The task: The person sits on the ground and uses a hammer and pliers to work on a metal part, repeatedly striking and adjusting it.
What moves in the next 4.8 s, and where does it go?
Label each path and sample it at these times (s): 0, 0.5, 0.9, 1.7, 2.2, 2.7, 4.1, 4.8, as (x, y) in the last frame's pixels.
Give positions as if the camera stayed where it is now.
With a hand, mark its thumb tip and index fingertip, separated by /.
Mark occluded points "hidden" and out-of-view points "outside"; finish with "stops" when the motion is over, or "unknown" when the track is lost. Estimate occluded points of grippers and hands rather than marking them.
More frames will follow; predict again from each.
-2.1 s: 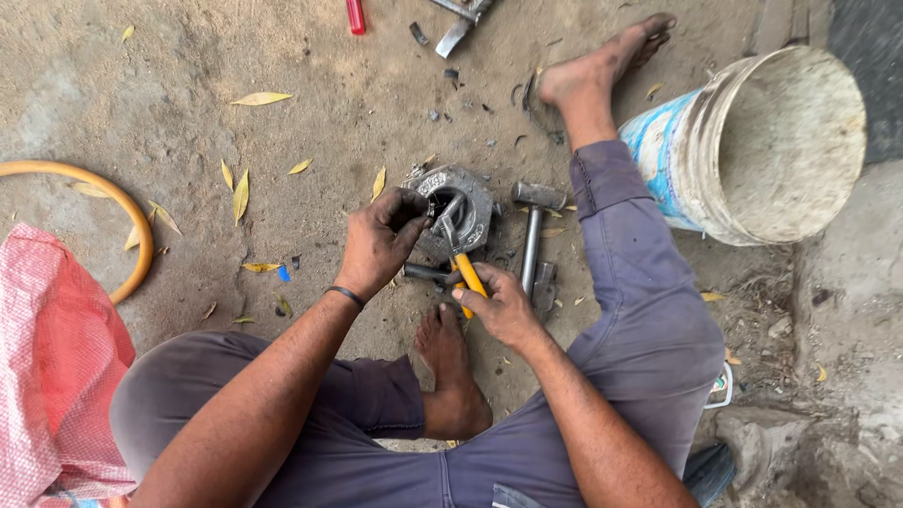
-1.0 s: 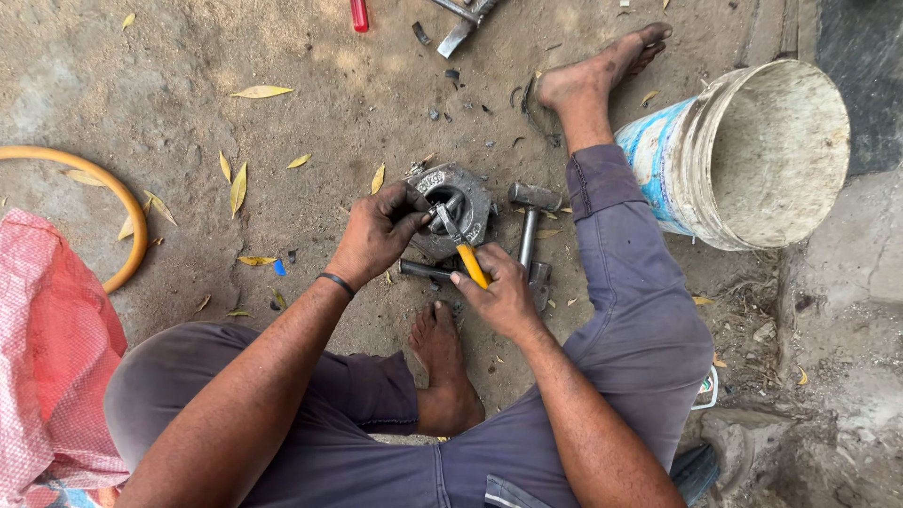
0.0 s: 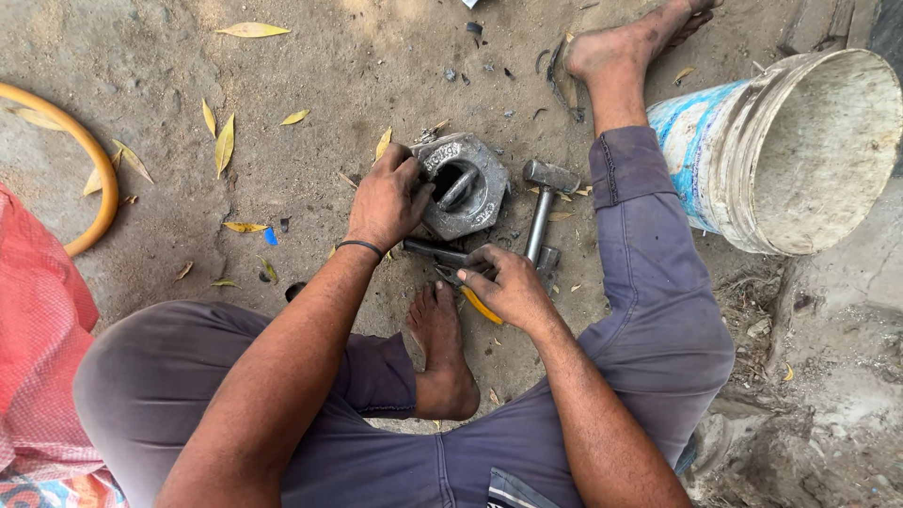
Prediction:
long steel chisel: hidden hidden hidden hidden hidden (524, 49) hidden (508, 147)
hexagonal iron weight: (460, 186) (460, 186) (460, 186) (460, 186) (460, 186) (460, 186) (463, 150) (456, 139)
left hand: (430, 189)/(417, 176) (423, 184)/(416, 162) (412, 186)/(406, 167) (423, 183)/(414, 170) (432, 201)/(416, 169) (424, 195)/(416, 176) (461, 208)/(447, 171) (464, 201)/(446, 158)
right hand: (460, 274)/(470, 264) (454, 277)/(465, 266) (453, 269)/(462, 258) (436, 191)/(440, 172) unknown

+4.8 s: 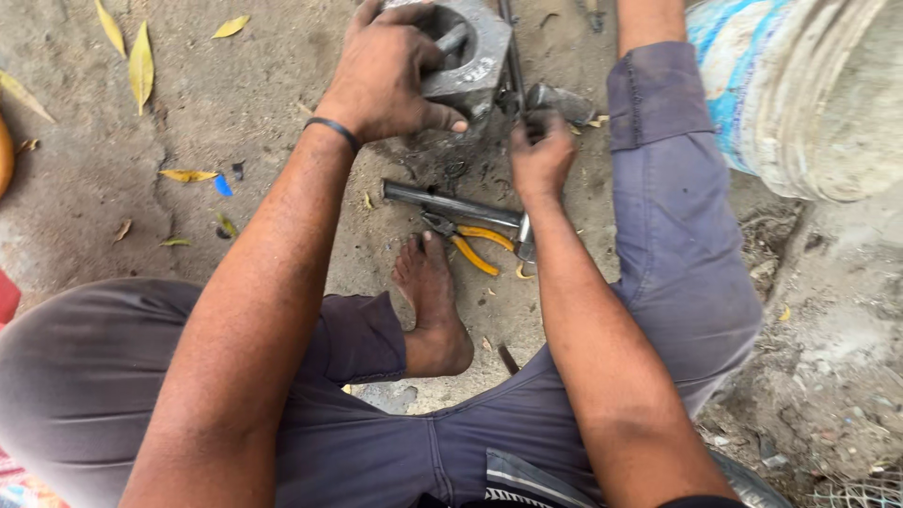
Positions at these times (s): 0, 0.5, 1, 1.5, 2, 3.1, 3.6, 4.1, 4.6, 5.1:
steel-handled hammer: (559, 120) (559, 120) (559, 120) (559, 120) (559, 120) (559, 120) (559, 120) (559, 120) (548, 143) (572, 137)
long steel chisel: (514, 59) (510, 38) (510, 38) (501, 55) (546, 50) (532, 120) (470, 153) (451, 152) (441, 122) (451, 104)
hexagonal iron weight: (451, 49) (447, 109) stops
small metal part: hidden (538, 96) (439, 141) hidden hidden (404, 95) hidden hidden hidden hidden
left hand: (461, 134)/(439, 77) (448, 155)/(444, 147) (435, 158)/(430, 131) (390, 104)/(395, 68) (406, 112)/(390, 80) (399, 109)/(387, 101) (400, 109)/(387, 101) (423, 114)/(408, 73) (426, 107)/(415, 92) (427, 102)/(425, 80)
right hand: (522, 118)/(533, 112) (541, 105)/(540, 99) (453, 151)/(454, 137) (517, 144)/(528, 123) (563, 91)/(573, 74) (503, 112)/(506, 101) (458, 145)/(457, 136) (423, 144)/(426, 131) (536, 147)/(565, 133) (549, 158)/(552, 173)

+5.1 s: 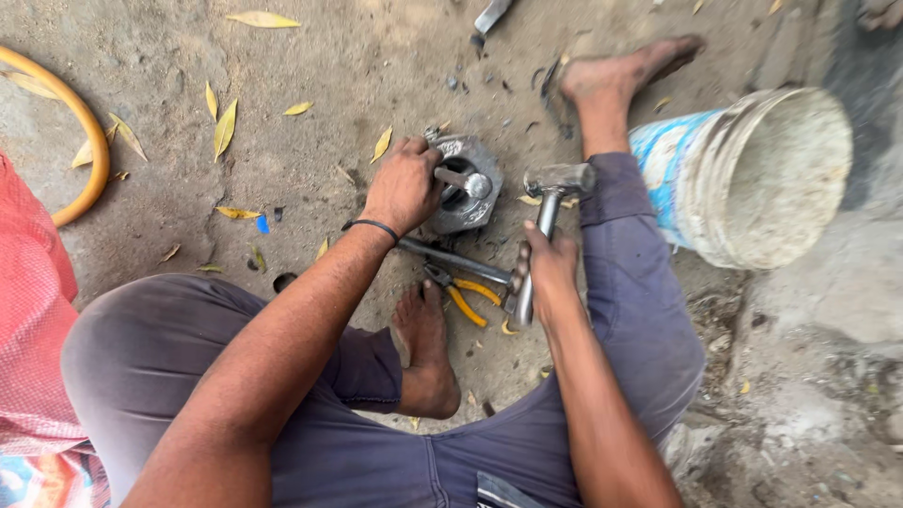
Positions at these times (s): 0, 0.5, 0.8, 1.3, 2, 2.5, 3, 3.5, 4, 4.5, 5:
yellow-handled pliers: (463, 289) (463, 289) (463, 289) (463, 289) (463, 289) (463, 289) (463, 289) (453, 287) (449, 283) (446, 281) (470, 296)
steel-handled hammer: (549, 213) (546, 265) (774, 472) (562, 277) (531, 275) (543, 275) (529, 236) (517, 246) stops
long steel chisel: (459, 179) (465, 193) (475, 183) (411, 236) stops
left hand: (437, 179)/(437, 164) (444, 175)/(442, 164) (444, 173)/(445, 164) (426, 156)/(429, 149) (436, 128)/(436, 122) (502, 70)/(505, 49) (410, 172)/(428, 139) (403, 185)/(428, 167) (392, 154)/(419, 161) (394, 156)/(420, 162) (380, 143)/(402, 148)
right hand: (531, 229)/(533, 241) (530, 309)/(530, 297) (684, 361)/(676, 344) (534, 306)/(542, 309) (500, 300)/(497, 309) (496, 318)/(488, 320) (500, 273)/(517, 254) (461, 297)/(475, 276) (461, 310)/(465, 304) (464, 296)/(475, 284) (459, 316)/(453, 297)

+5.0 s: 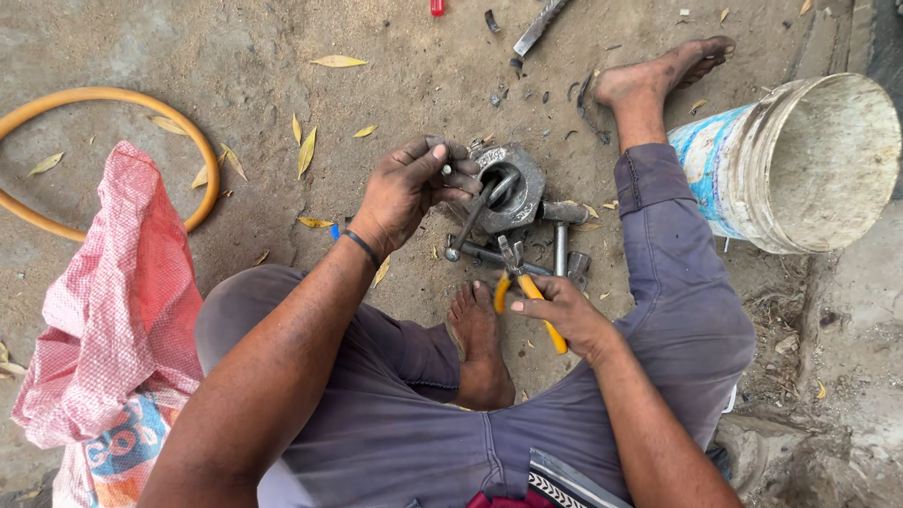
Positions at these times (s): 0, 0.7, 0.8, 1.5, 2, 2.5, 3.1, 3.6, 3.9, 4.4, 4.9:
yellow-handled pliers: (521, 285) (476, 255) (476, 255) (480, 257) (481, 251) (486, 245) (482, 237) (532, 233) (526, 241) (513, 249) (519, 249)
small metal part: (446, 169) (462, 197) (460, 199) (462, 203) (462, 199) (470, 189) (464, 187) (447, 182) hidden hidden hidden
left hand: (439, 148)/(457, 153) (460, 181)/(476, 185) (460, 182)/(475, 185) (463, 187)/(468, 200) (462, 181)/(462, 191) (455, 183)/(465, 186) (455, 192)/(458, 186) (441, 187)/(444, 186) (455, 187)/(456, 181) (457, 192)/(454, 176) (457, 174)/(458, 165)
right hand: (510, 306)/(503, 290) (478, 288)/(468, 276) (477, 287)/(465, 278) (476, 287)/(470, 293) (475, 282)/(475, 286) (499, 272)/(493, 296) (496, 264)/(486, 292) (518, 247)/(508, 253) (503, 261)/(521, 260) (491, 269)/(516, 261) (502, 264)/(521, 260)

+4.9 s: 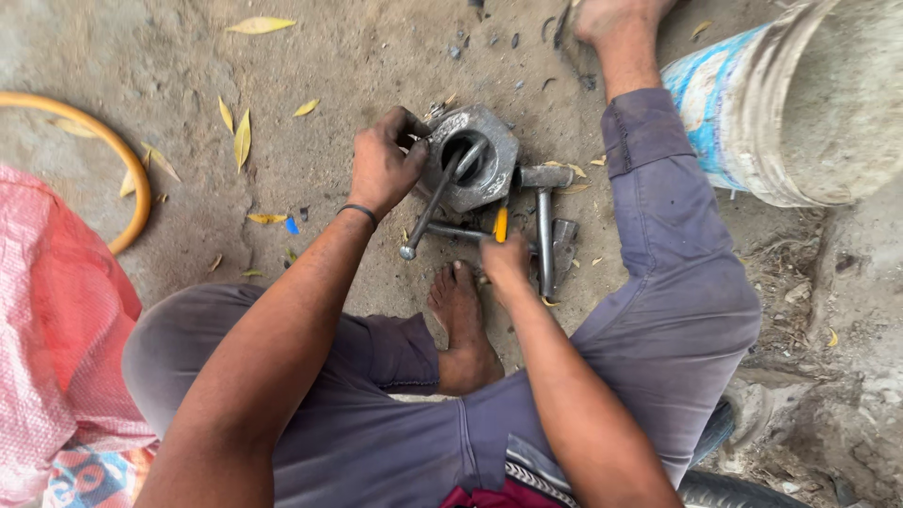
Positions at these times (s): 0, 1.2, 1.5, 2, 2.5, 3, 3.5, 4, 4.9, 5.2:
yellow-handled pliers: (502, 219) (473, 192) (484, 185) (554, 177) (561, 157) (543, 172) (480, 193) (477, 197) (478, 198) (484, 200)
small metal part: hidden (469, 133) (459, 123) (455, 131) (459, 130) (465, 141) (474, 155) (479, 153) (477, 156) (483, 161)
left hand: (419, 145)/(419, 135) (466, 149)/(457, 147) (450, 136)/(445, 134) (450, 135)/(456, 120) (450, 133)/(464, 118) (455, 137)/(458, 122) (465, 155)/(465, 146) (468, 154)/(465, 146) (466, 157)/(462, 153) (471, 169)/(460, 164)
right hand: (485, 236)/(507, 229) (460, 249)/(458, 210) (468, 228)/(470, 222) (535, 235)/(528, 197) (544, 241)/(549, 238) (519, 204)/(497, 180) (464, 244)/(458, 206) (465, 252)/(450, 211) (465, 247)/(451, 211) (472, 251)/(459, 213)

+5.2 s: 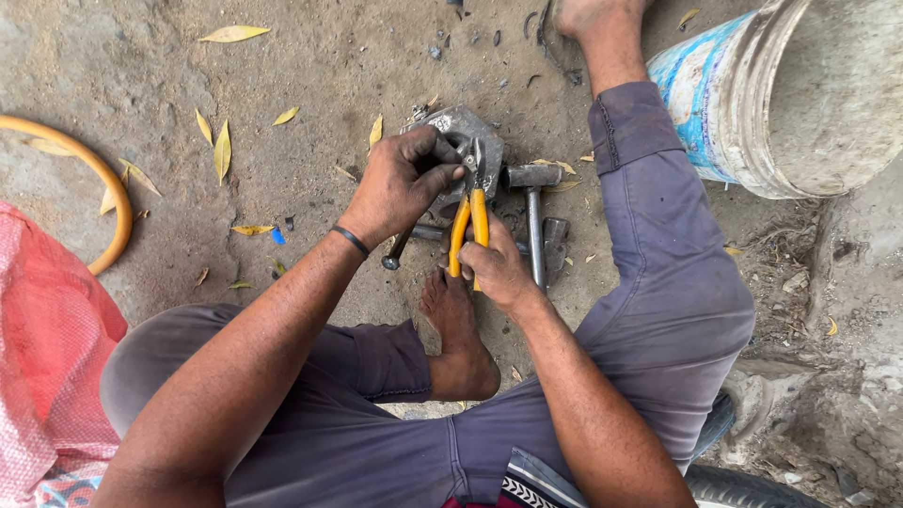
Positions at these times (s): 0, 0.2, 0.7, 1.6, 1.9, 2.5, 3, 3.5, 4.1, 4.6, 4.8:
yellow-handled pliers: (473, 202) (484, 194) (461, 199) (487, 190) (535, 174) (459, 172) (383, 154) (381, 149) (399, 164) stops
steel-handled hammer: (535, 210) (535, 210) (535, 210) (535, 210) (535, 210) (535, 210) (531, 201) (529, 202) (474, 162) (496, 160) (479, 146)
small metal part: (468, 164) (471, 163) (454, 142) (501, 133) (575, 134) (481, 133) (420, 133) (419, 134) hidden hidden hidden
left hand: (457, 172)/(445, 167) (459, 167)/(454, 162) (440, 147)/(442, 139) (471, 173)/(468, 165) (480, 278)/(475, 200) (403, 222)/(402, 164) (355, 191)/(344, 150) (347, 176)/(352, 133) (386, 189)/(369, 189) (383, 188)/(372, 181) (378, 186)/(368, 179)
right hand: (462, 254)/(448, 216) (463, 236)/(460, 215) (453, 249)/(443, 206) (466, 231)/(463, 196) (509, 191)/(497, 176) (482, 203)/(466, 172) (511, 212)/(546, 212) (513, 220)/(523, 223) (458, 188)/(465, 186) (469, 190)/(468, 198) (470, 171)/(477, 189)

